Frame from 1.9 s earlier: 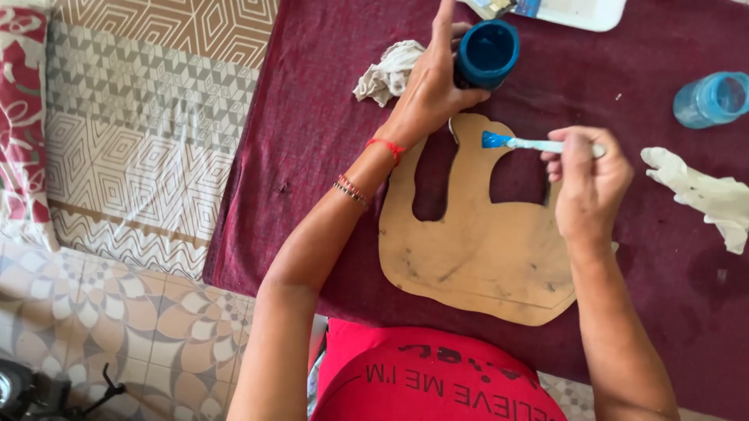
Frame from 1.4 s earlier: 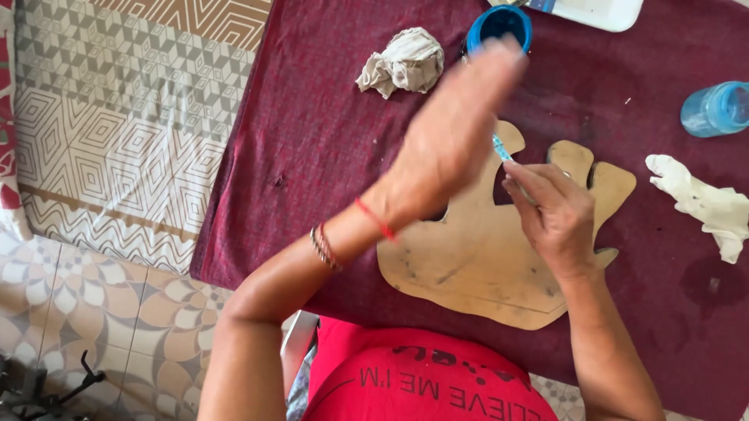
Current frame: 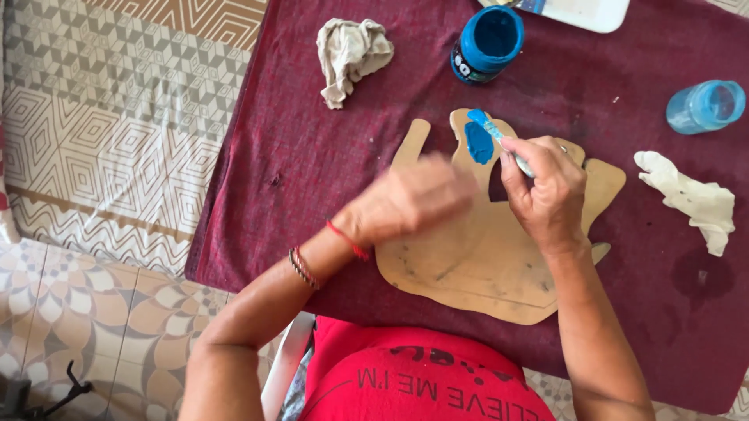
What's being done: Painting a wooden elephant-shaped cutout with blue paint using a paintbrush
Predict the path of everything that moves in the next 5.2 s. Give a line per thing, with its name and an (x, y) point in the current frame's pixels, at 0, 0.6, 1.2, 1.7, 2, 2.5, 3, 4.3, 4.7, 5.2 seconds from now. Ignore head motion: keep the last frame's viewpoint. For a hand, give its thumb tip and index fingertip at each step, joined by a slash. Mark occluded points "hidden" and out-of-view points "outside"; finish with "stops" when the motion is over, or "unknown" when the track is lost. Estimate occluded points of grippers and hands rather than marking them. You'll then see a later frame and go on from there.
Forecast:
paintbrush with pale handle: (506, 145) (496, 151) (492, 139) (494, 146) (484, 139) (497, 139) (505, 145) (516, 151) (524, 159) (528, 174)
left hand: (452, 190)/(475, 186) (456, 251)/(460, 213) (454, 260)/(455, 214) (455, 263)/(455, 216) (453, 263)/(454, 216) (455, 261)/(456, 215) stops
right hand: (506, 153)/(505, 142) (500, 162)/(498, 154) (499, 149)/(498, 144) (497, 154)/(497, 148) (485, 144)/(485, 138) (497, 145)/(498, 139) (508, 156)/(508, 148) (520, 161)/(518, 155) (528, 171)/(527, 167) (533, 185)/(531, 180)

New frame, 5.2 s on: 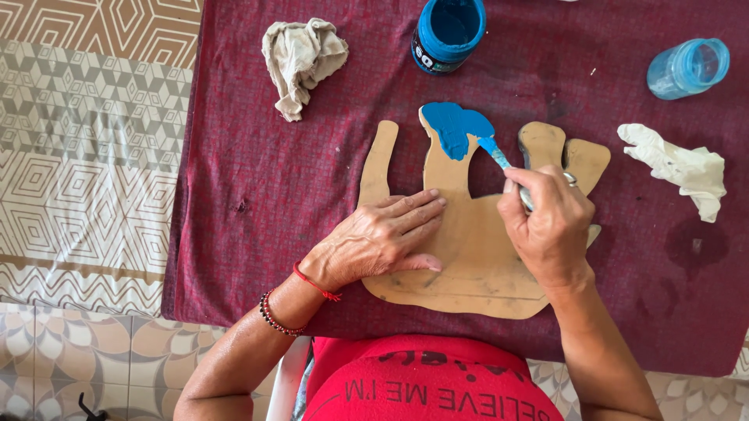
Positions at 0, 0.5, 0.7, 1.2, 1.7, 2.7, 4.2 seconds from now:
paintbrush with pale handle: (507, 167) (499, 161) (494, 168) (497, 157) (498, 163) (473, 176) (466, 236)
left hand: (443, 267)/(438, 219) (442, 268)/(438, 219) (442, 268)/(438, 219) (441, 269)/(435, 221) (442, 268)/(436, 220) (439, 270)/(429, 229) (441, 275)/(404, 249)
right hand: (514, 179)/(511, 173) (502, 174)/(502, 168) (499, 181)/(498, 175) (498, 172)/(499, 163) (498, 179)/(499, 166) (475, 190)/(475, 178) (464, 255)/(467, 243)

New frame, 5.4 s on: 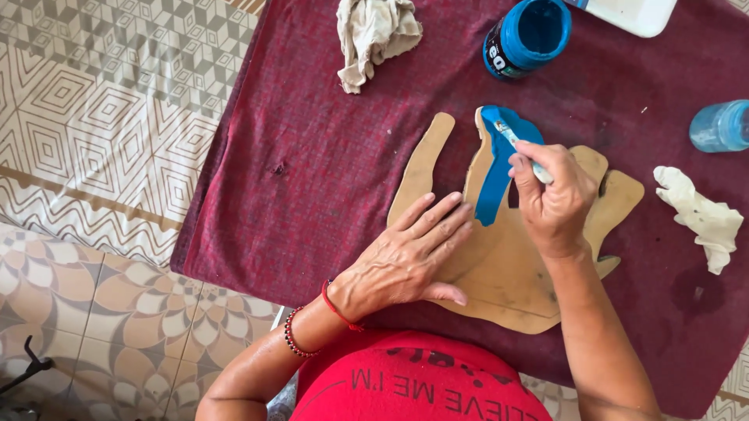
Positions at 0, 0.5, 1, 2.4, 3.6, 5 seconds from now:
paintbrush with pale handle: (518, 146) (515, 158) (516, 168) (485, 215) (482, 266) (522, 195)
left hand: (470, 310)/(475, 224) (468, 306)/(473, 224) (469, 305)/(470, 225) (467, 307)/(437, 253) (468, 312)/(435, 257) (468, 311)/(433, 259)
right hand: (518, 151)/(520, 146) (517, 164)/(519, 159) (516, 178)/(518, 174) (481, 226)/(484, 220) (481, 283)/(482, 273) (528, 189)/(531, 194)

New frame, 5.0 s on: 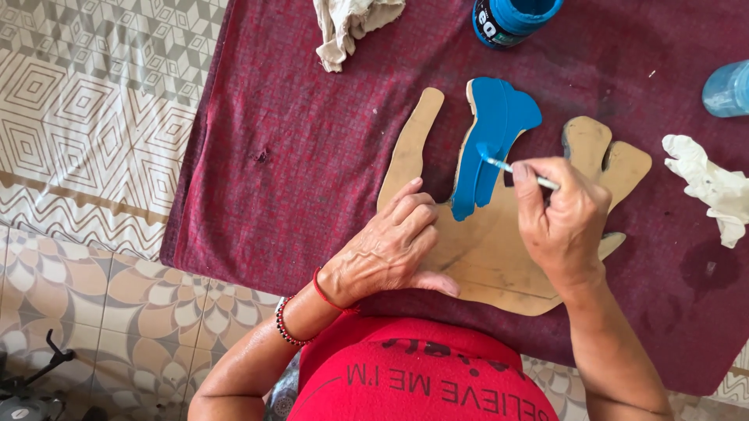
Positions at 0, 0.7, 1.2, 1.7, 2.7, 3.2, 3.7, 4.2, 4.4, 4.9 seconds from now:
paintbrush with pale handle: (516, 171) (500, 231) (497, 253) (499, 265) (564, 201) (533, 150) (512, 180) (505, 208) (507, 214) (515, 232)
right hand: (522, 164)/(525, 170) (506, 233)/(505, 236) (498, 261)/(499, 259) (501, 273)/(502, 270) (584, 207)/(578, 201) (530, 162)/(536, 153) (509, 196)/(513, 187) (499, 229)/(505, 218) (502, 238)/(507, 226) (513, 251)/(515, 241)

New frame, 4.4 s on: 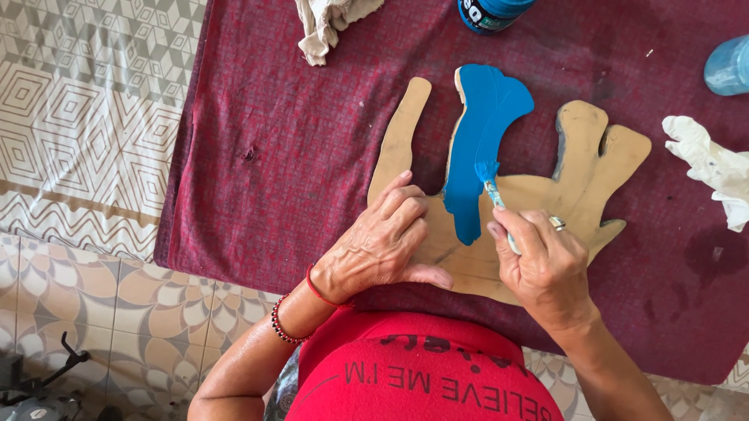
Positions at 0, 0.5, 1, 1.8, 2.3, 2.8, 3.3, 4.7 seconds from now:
paintbrush with pale handle: (499, 203) (507, 222) (565, 156) (520, 123) (507, 186) (514, 212) (518, 228) (505, 218)
right hand: (494, 228)/(499, 216) (506, 241)/(507, 231) (583, 159)/(581, 162) (519, 141)/(514, 124) (513, 203)/(501, 195) (522, 228)/(509, 223) (526, 246)/(515, 238) (514, 232)/(509, 226)

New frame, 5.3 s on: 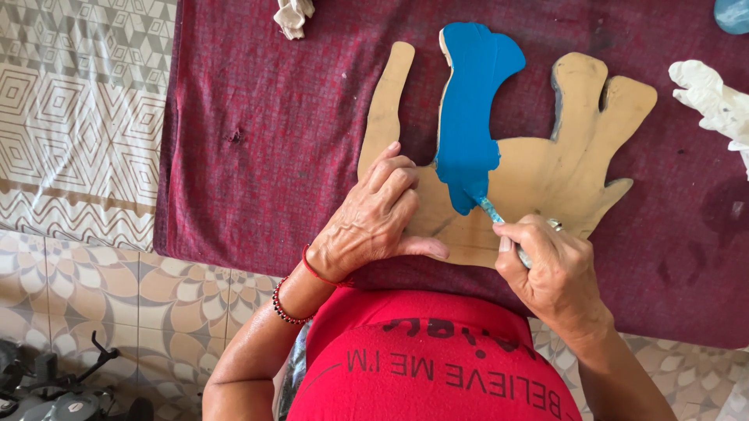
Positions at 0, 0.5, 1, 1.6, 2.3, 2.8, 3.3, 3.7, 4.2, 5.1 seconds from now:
paintbrush with pale handle: (500, 222) (501, 239) (504, 255) (510, 272) (465, 184) (455, 212) (466, 239) (490, 251) (482, 214) (480, 255)
left hand: (450, 257)/(406, 207) (453, 256)/(408, 203) (452, 256)/(407, 206) (446, 227)/(406, 208) (411, 199)/(411, 192) (398, 192)/(412, 190) (399, 193)/(410, 192) (394, 188)/(407, 199) (389, 191)/(405, 192) (395, 189)/(406, 193)
right hand: (508, 235)/(504, 232) (512, 253)/(508, 250) (511, 269)/(507, 263) (513, 286)/(513, 281) (467, 195)/(466, 188) (458, 227)/(454, 219) (469, 254)/(470, 252) (507, 263)/(495, 258) (472, 231)/(486, 217) (478, 264)/(480, 262)

